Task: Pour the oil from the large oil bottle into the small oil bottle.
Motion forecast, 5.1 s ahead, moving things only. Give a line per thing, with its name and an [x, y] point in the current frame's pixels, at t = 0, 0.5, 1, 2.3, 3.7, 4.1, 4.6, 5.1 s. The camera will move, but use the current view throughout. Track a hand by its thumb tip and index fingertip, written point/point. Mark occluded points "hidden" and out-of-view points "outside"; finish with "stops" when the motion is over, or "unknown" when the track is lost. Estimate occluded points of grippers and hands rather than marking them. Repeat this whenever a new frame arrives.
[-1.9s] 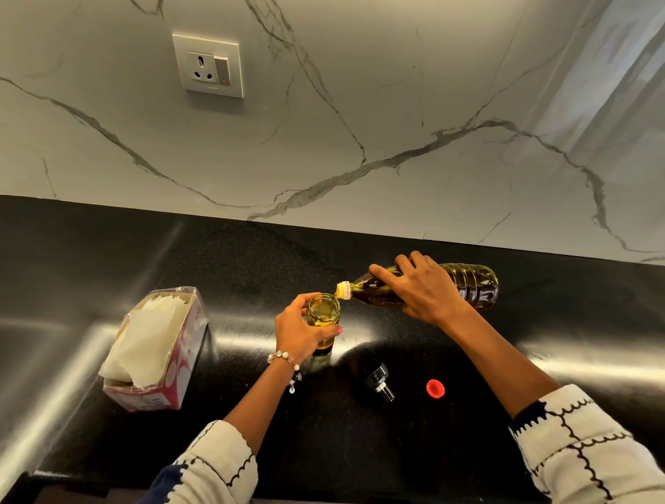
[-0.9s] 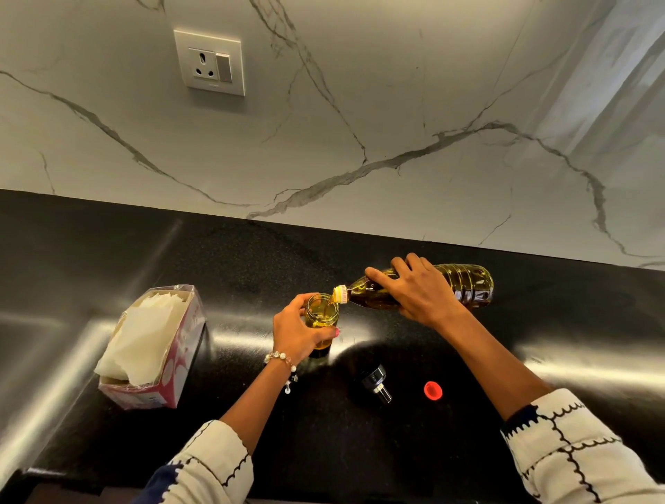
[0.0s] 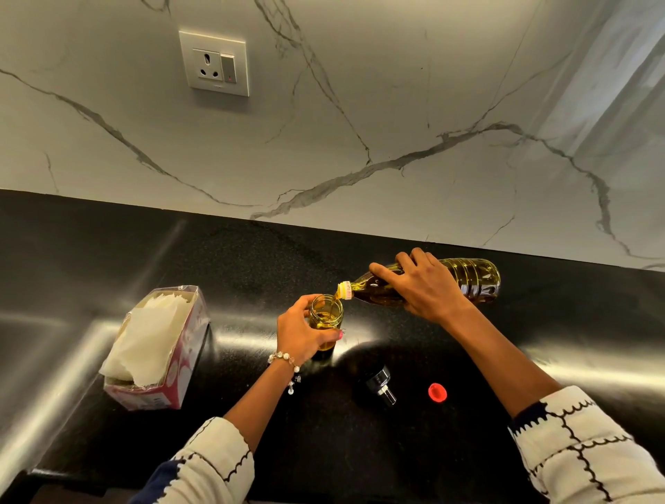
large plastic oil bottle: [429, 283] [428, 285] [428, 287] [429, 287] [426, 293] stops
right hand: [408, 304]/[378, 262] [406, 303]/[376, 264] [397, 295]/[370, 259] [398, 298]/[371, 259] [395, 302]/[368, 262] [397, 308]/[369, 266] stops

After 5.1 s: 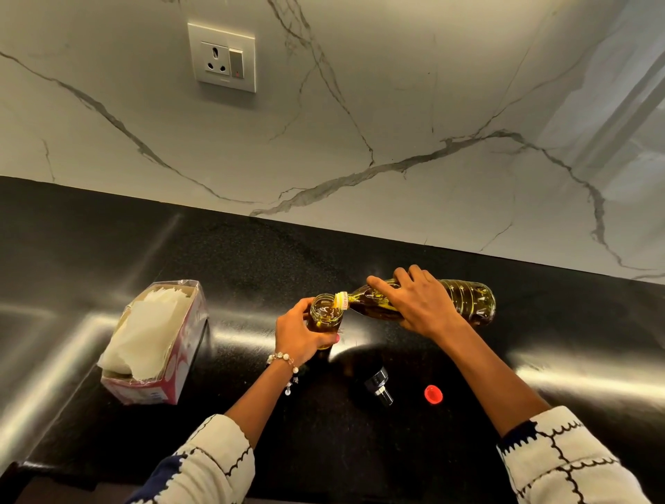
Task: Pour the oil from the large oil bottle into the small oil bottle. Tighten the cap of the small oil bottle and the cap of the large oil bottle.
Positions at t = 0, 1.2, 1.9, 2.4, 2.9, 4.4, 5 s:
large plastic oil bottle: [424, 300] [406, 300] [434, 300] stops
black pourer cap with metal spout: [378, 383] [378, 383] [378, 383] [378, 383] [375, 380] [384, 364] [379, 356]
left hand: [341, 338]/[322, 304] [341, 340]/[321, 305] [341, 340]/[320, 306] [342, 338]/[319, 307] [340, 341]/[317, 310] [365, 364]/[369, 370] [361, 360]/[369, 364]
right hand: [396, 309]/[369, 268] [386, 304]/[402, 251] [408, 301]/[462, 268] [406, 359]/[418, 345] [359, 392]/[383, 354] [371, 381]/[399, 339] [382, 363]/[388, 342]

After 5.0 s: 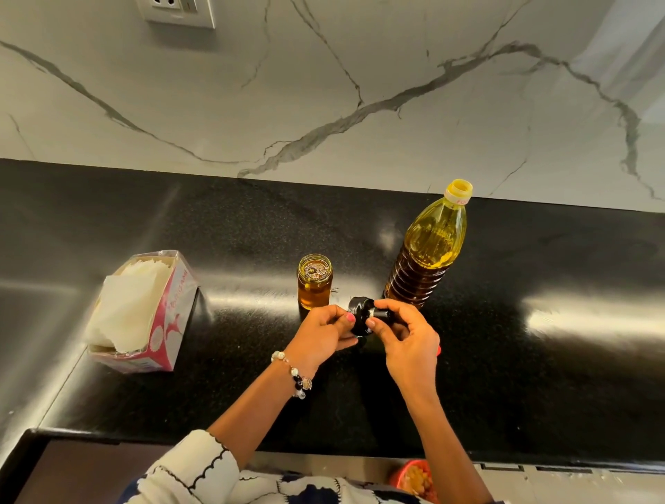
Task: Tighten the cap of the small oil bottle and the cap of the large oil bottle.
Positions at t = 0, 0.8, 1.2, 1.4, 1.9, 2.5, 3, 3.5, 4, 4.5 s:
black pourer cap with metal spout: [367, 316] [350, 294] [312, 261] stops
left hand: [351, 319]/[358, 324] [323, 304]/[340, 309] [320, 302]/[295, 265] [330, 301]/[309, 252] [334, 300]/[312, 262] stops
right hand: [372, 322]/[377, 300] [327, 312]/[346, 264] [302, 280]/[305, 237] [303, 285]/[300, 242] [315, 292]/[301, 228] [309, 287]/[292, 248] [304, 288]/[300, 239] [302, 292]/[297, 239] [309, 288]/[302, 240] [305, 286]/[308, 237]

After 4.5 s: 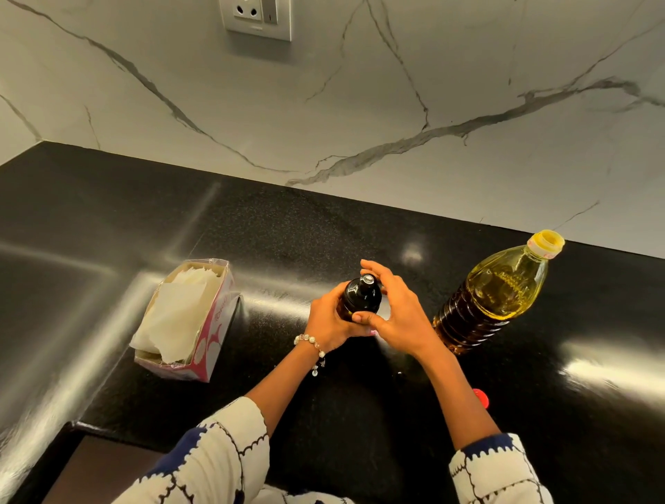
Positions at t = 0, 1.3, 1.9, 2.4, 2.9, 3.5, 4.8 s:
red bottle cap: [481, 398] [481, 398] [482, 400] [638, 265] [571, 244] [561, 241] [561, 238]
left hand: [375, 333]/[363, 289] [352, 324]/[342, 330] [455, 324]/[456, 316] [553, 265]/[526, 231] [551, 261]/[529, 239] [553, 260]/[535, 238] [547, 264]/[532, 248]
right hand: [353, 315]/[362, 264] [392, 320]/[394, 308] [464, 401]/[469, 370] [611, 269]/[622, 244] [555, 249]/[557, 231] [542, 247]/[539, 218] [520, 227]/[534, 203]

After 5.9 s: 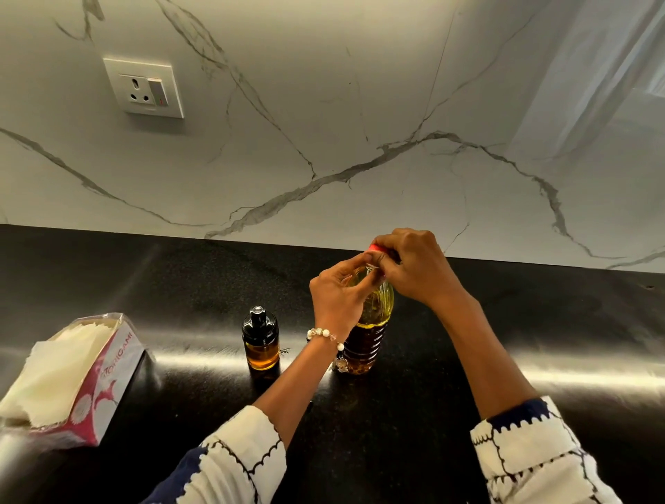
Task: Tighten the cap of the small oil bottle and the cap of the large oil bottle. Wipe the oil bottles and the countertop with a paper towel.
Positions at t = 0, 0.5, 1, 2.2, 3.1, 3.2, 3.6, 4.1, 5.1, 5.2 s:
white paper towel: hidden hidden hidden [35, 368] [23, 369] [23, 369] [45, 343] [247, 364] [419, 231] [373, 248]
left hand: [384, 271]/[373, 251] [385, 271]/[369, 253] [389, 301]/[365, 261] [46, 404]/[46, 394] [16, 385]/[5, 384] [15, 383]/[4, 379] [22, 358]/[10, 339] [253, 369]/[251, 360] [395, 282]/[375, 257] [382, 281]/[373, 268]
right hand: [367, 250]/[369, 244] [362, 240]/[385, 256] [360, 245]/[390, 259] [197, 380]/[203, 369] [35, 414]/[55, 400] [42, 407]/[55, 399] [94, 334]/[77, 332] [300, 339]/[282, 346] [411, 248]/[399, 231] [386, 277]/[373, 240]

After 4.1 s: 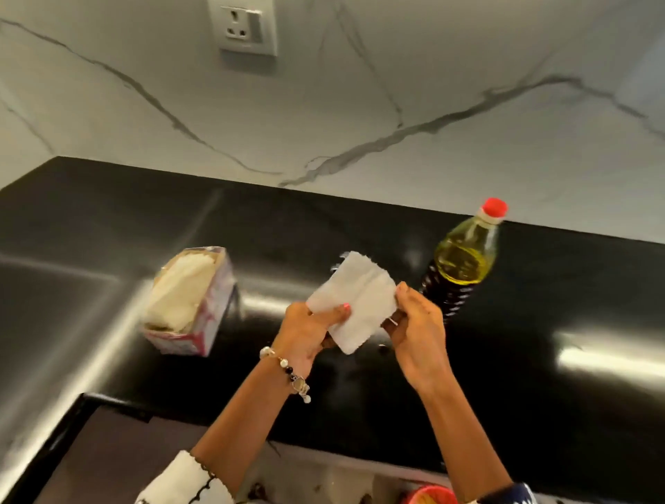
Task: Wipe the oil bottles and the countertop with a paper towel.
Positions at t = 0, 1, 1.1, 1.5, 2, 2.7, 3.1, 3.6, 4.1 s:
white paper towel: [353, 300] [555, 181] [492, 198] [493, 207] [509, 189] [528, 192] [473, 188] [515, 214] [497, 223]
left hand: [351, 307]/[344, 300] [501, 238]/[479, 210] [483, 236]/[474, 222] [488, 234]/[475, 216] [499, 226]/[478, 208] [486, 224]/[475, 204] [480, 235]/[478, 217] [493, 238]/[481, 214] [488, 231]/[478, 209]
right hand: [399, 284]/[380, 289] [534, 201]/[522, 182] [495, 231]/[485, 191] [498, 231]/[493, 190] [506, 201]/[489, 188] [531, 203]/[505, 207] [479, 181]/[466, 198] [543, 207]/[509, 212] [505, 241]/[474, 233]

